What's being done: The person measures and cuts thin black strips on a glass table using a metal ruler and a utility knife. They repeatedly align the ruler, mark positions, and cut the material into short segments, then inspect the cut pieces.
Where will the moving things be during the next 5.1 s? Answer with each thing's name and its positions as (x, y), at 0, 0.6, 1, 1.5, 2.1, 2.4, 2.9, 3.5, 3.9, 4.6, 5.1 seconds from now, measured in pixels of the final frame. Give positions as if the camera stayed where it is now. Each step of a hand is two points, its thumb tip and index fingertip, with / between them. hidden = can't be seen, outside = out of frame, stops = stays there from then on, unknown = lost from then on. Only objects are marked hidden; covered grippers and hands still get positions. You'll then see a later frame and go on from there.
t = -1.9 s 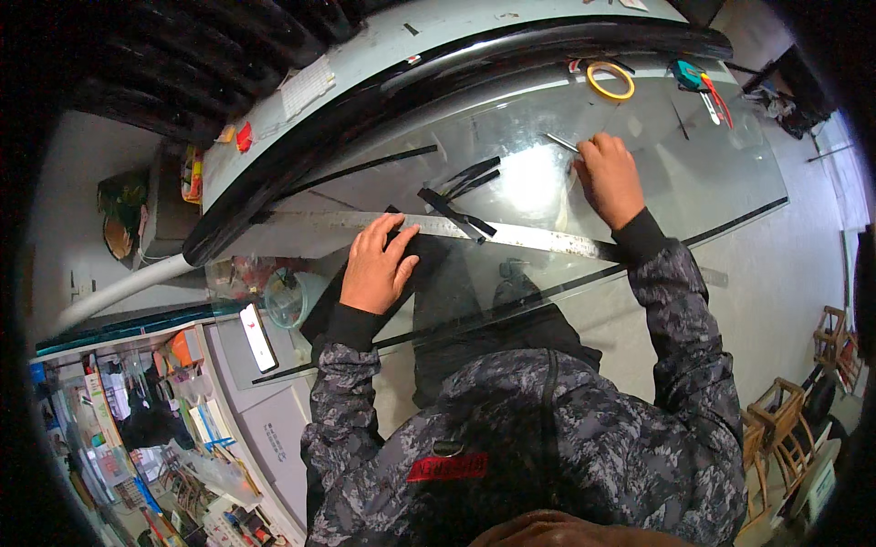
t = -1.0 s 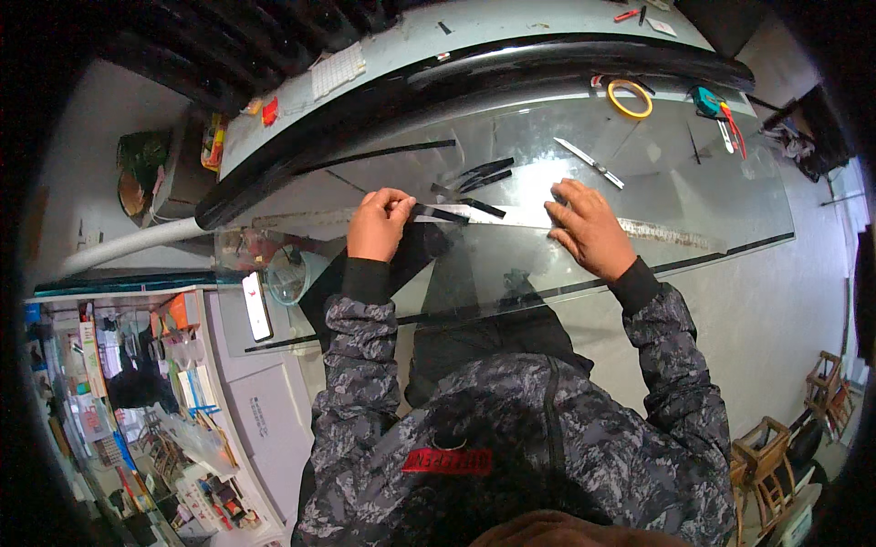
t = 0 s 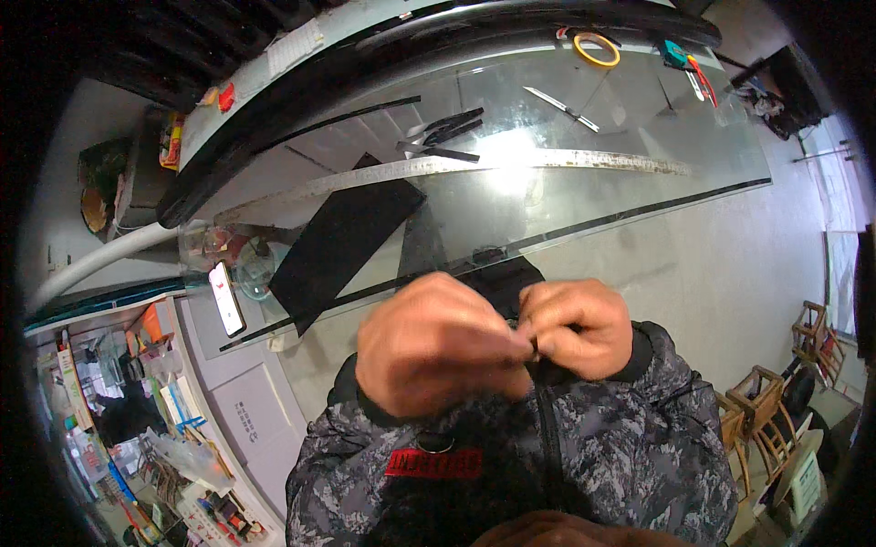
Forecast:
short black strip: (532, 350) (464, 244) (464, 247) (503, 254) (514, 264) (505, 259) (515, 259) (516, 252) (519, 251) stops
left hand: (511, 380)/(502, 354) (456, 234)/(472, 226) (463, 229)/(469, 220) (502, 265)/(497, 260) (507, 276)/(498, 264) (504, 264)/(503, 264) (511, 259)/(506, 260) (516, 256)/(508, 257) stops
right hand: (532, 346)/(525, 338) (484, 262)/(484, 259) (514, 230)/(507, 225) (515, 245)/(510, 247) (520, 271)/(522, 271) (512, 271)/(514, 267) (536, 257)/(522, 257) stops

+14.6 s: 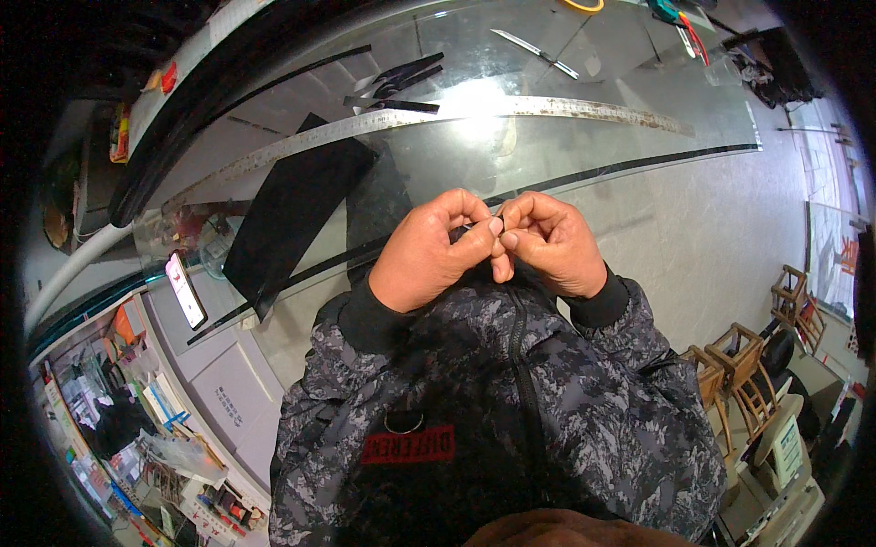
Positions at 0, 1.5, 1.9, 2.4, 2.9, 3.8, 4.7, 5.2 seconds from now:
short black strip: (498, 227) (481, 216) (481, 218) (478, 219) (487, 214) (489, 216) (480, 226) (477, 223)
left hand: (499, 225)/(490, 234) (474, 206)/(485, 220) (469, 207)/(480, 223) (464, 202)/(487, 223) (482, 219)/(481, 220) (484, 229)/(480, 223) (493, 234)/(486, 227) (489, 235)/(482, 225)
right hand: (506, 237)/(502, 231) (492, 226)/(489, 218) (493, 224)/(486, 209) (492, 216)/(492, 218) (502, 209)/(498, 212) (506, 210)/(503, 203) (498, 221)/(497, 216) (501, 220)/(499, 210)

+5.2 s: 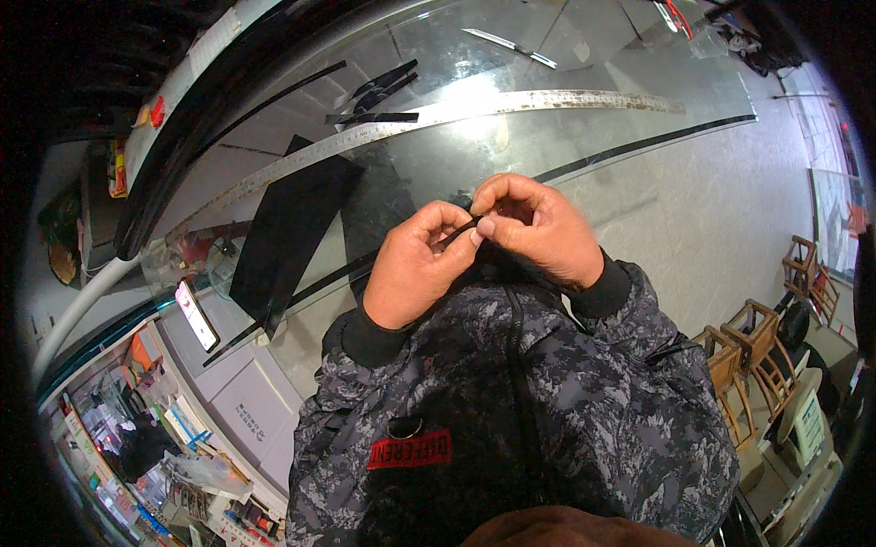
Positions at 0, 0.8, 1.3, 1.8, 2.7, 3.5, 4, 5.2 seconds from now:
short black strip: (465, 227) (473, 214) (470, 229) (471, 226) (471, 222) (469, 213) stops
left hand: (478, 238)/(472, 229) (472, 230)/(466, 217) (463, 230)/(476, 196) (452, 233)/(478, 193) (464, 222)/(473, 207) (461, 214)/(460, 203) (453, 209)/(460, 198) (467, 221)/(462, 206)
right hand: (488, 222)/(486, 213) (494, 221)/(495, 213) (489, 215)/(483, 219) (491, 212)/(482, 217) (482, 228)/(476, 228) (480, 225)/(474, 221) stops

